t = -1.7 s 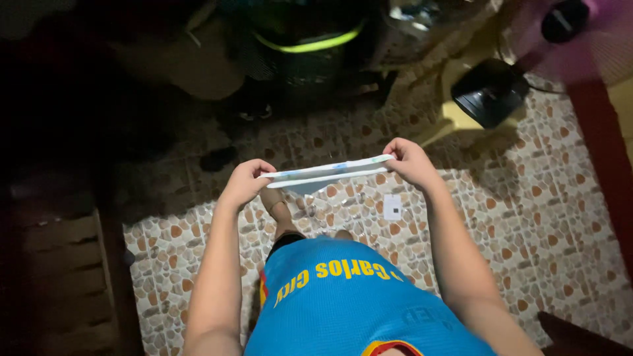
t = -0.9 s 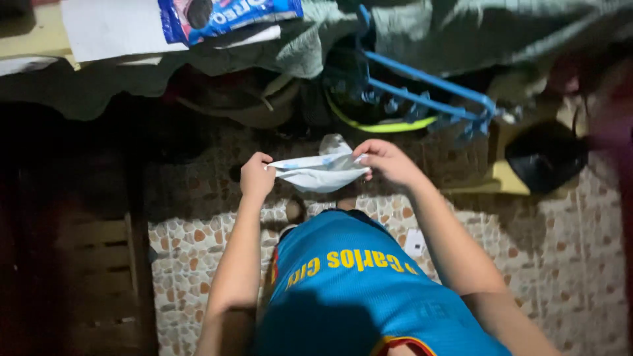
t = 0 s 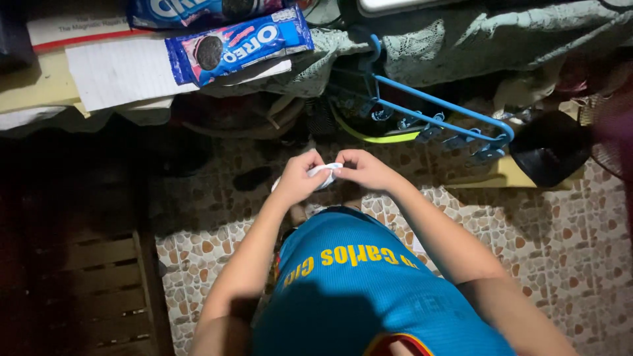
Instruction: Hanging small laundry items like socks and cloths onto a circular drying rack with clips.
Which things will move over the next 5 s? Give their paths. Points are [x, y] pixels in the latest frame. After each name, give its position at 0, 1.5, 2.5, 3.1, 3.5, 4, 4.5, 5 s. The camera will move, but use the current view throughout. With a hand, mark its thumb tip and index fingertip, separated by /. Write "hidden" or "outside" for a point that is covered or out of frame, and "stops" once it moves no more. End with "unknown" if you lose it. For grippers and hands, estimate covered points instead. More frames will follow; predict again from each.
white garment with blue print: [322, 175] [305, 172] [301, 172] [305, 163] [320, 125] stops
blue clip hanger: [435, 117] [413, 113] [403, 118] [408, 114] [410, 122] stops
left hand: [328, 172]/[323, 171] [301, 166]/[297, 168] [299, 168]/[293, 171] [297, 156]/[293, 157] [306, 167]/[305, 163] [341, 190]/[351, 186] [354, 213]/[353, 206] [315, 236]/[306, 242]
right hand: [335, 174]/[337, 173] [314, 112]/[315, 122] [309, 127]/[308, 132] [323, 122]/[317, 127] [339, 148]/[339, 131] [370, 215]/[370, 199] [412, 280]/[408, 266] [445, 296]/[442, 284]

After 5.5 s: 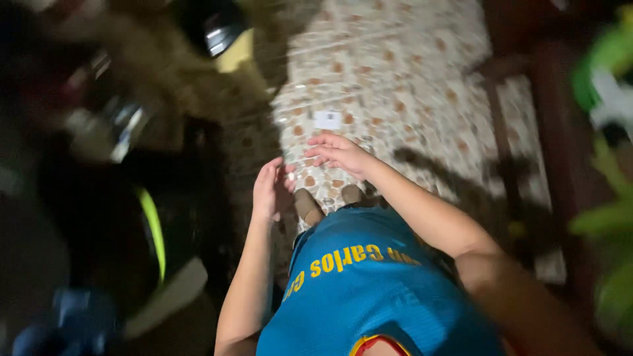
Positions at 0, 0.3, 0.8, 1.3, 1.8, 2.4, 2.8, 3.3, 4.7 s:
small white cloth: hidden hidden hidden outside outside outside outside outside [362, 314]
left hand: [267, 169]/[282, 158] [339, 132]/[374, 149] [508, 157]/[503, 163] [565, 120]/[563, 122] outside outside outside outside [389, 272]/[373, 261]
right hand: [319, 148]/[309, 143] [438, 158]/[428, 150] [540, 190]/[530, 182] [615, 161]/[599, 158] outside outside outside outside [386, 259]/[365, 266]

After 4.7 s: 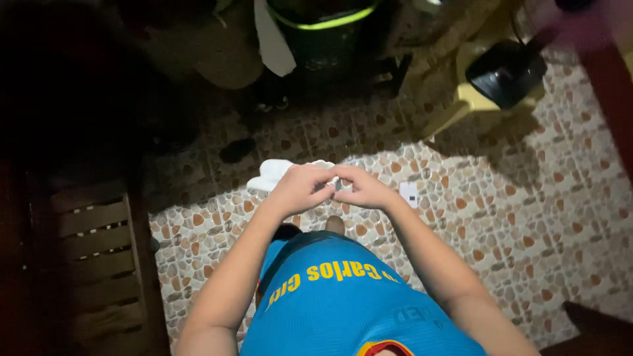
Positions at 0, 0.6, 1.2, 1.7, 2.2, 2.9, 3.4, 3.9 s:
small white cloth: [281, 174] [271, 79] [237, 34] [242, 7] [251, 11] [234, 13] outside outside
blue clip hanger: hidden outside outside outside [238, 3] outside outside outside
left hand: [331, 189]/[337, 177] [273, 88]/[269, 88] [249, 41]/[246, 44] [252, 26]/[249, 29] [249, 41]/[250, 30] [256, 20]/[255, 29] [250, 9]/[249, 19] [255, 16]/[256, 28]
right hand: [332, 197]/[324, 178] [292, 91]/[290, 87] [303, 17]/[302, 17] [277, 11]/[279, 23] [276, 15]/[269, 19] [271, 6]/[270, 16] outside/[267, 7] [281, 13]/[286, 26]

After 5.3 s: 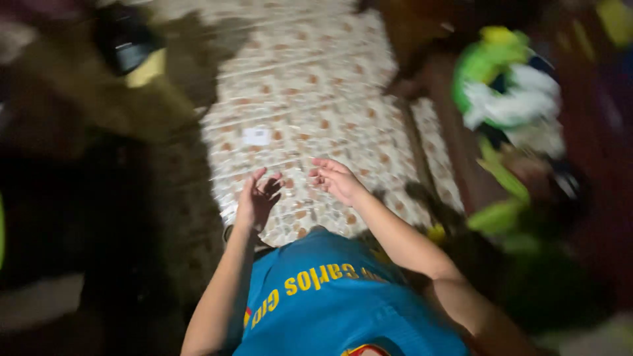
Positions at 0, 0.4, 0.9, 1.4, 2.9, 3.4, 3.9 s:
white garment with waistband: hidden hidden hidden hidden [491, 56] [352, 131] [269, 143]
left hand: [251, 178]/[267, 171] [356, 137]/[362, 146] [423, 81]/[425, 99] [481, 60]/[470, 79] [460, 93]/[446, 89] [301, 156]/[296, 153] [235, 196]/[229, 197]
right hand: [322, 171]/[314, 163] [421, 168]/[415, 161] [463, 134]/[459, 133] [519, 111]/[517, 114] [535, 24]/[547, 15] [394, 85]/[385, 84] [285, 83]/[280, 81]

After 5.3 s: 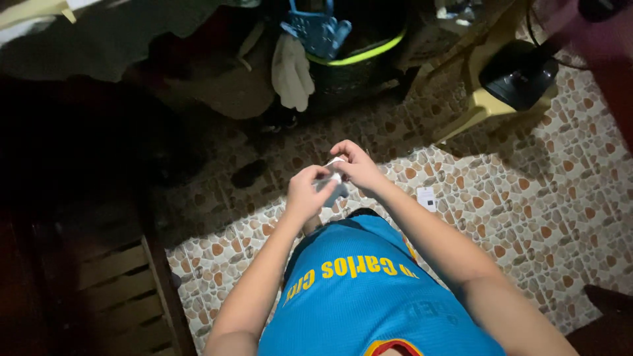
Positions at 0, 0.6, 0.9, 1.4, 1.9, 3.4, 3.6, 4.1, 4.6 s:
white garment with waistband: [333, 176] [297, 124] [290, 116] [267, 117] [274, 103] [269, 85] [268, 85] [275, 96] [289, 75]
blue clip hanger: [316, 28] [316, 28] [316, 28] [324, 28] [290, 43] [300, 52] [307, 55] [317, 58] [326, 78]
left hand: [334, 182]/[326, 175] [296, 115]/[294, 116] [295, 105]/[291, 110] [282, 95]/[282, 98] [277, 84]/[273, 91] [269, 57]/[273, 58] [270, 54]/[273, 58] [284, 59]/[289, 51] [288, 104]/[286, 91]
right hand: [335, 165]/[333, 154] [312, 122]/[312, 122] [316, 109]/[321, 110] [303, 42]/[309, 29] [286, 35]/[287, 35] [285, 36]/[284, 29] [288, 39]/[287, 38] [288, 47]/[287, 36] [330, 87]/[322, 90]

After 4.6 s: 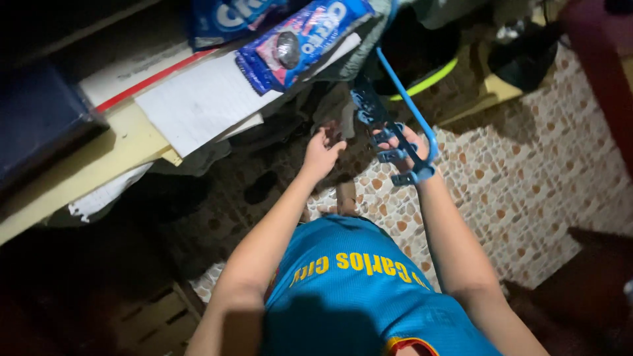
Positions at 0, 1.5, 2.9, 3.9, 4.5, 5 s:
left hand: [344, 143]/[336, 126] [455, 187]/[475, 139] [551, 346]/[538, 339] outside outside outside
right hand: [400, 127]/[389, 130] [397, 151]/[387, 137] outside outside outside outside

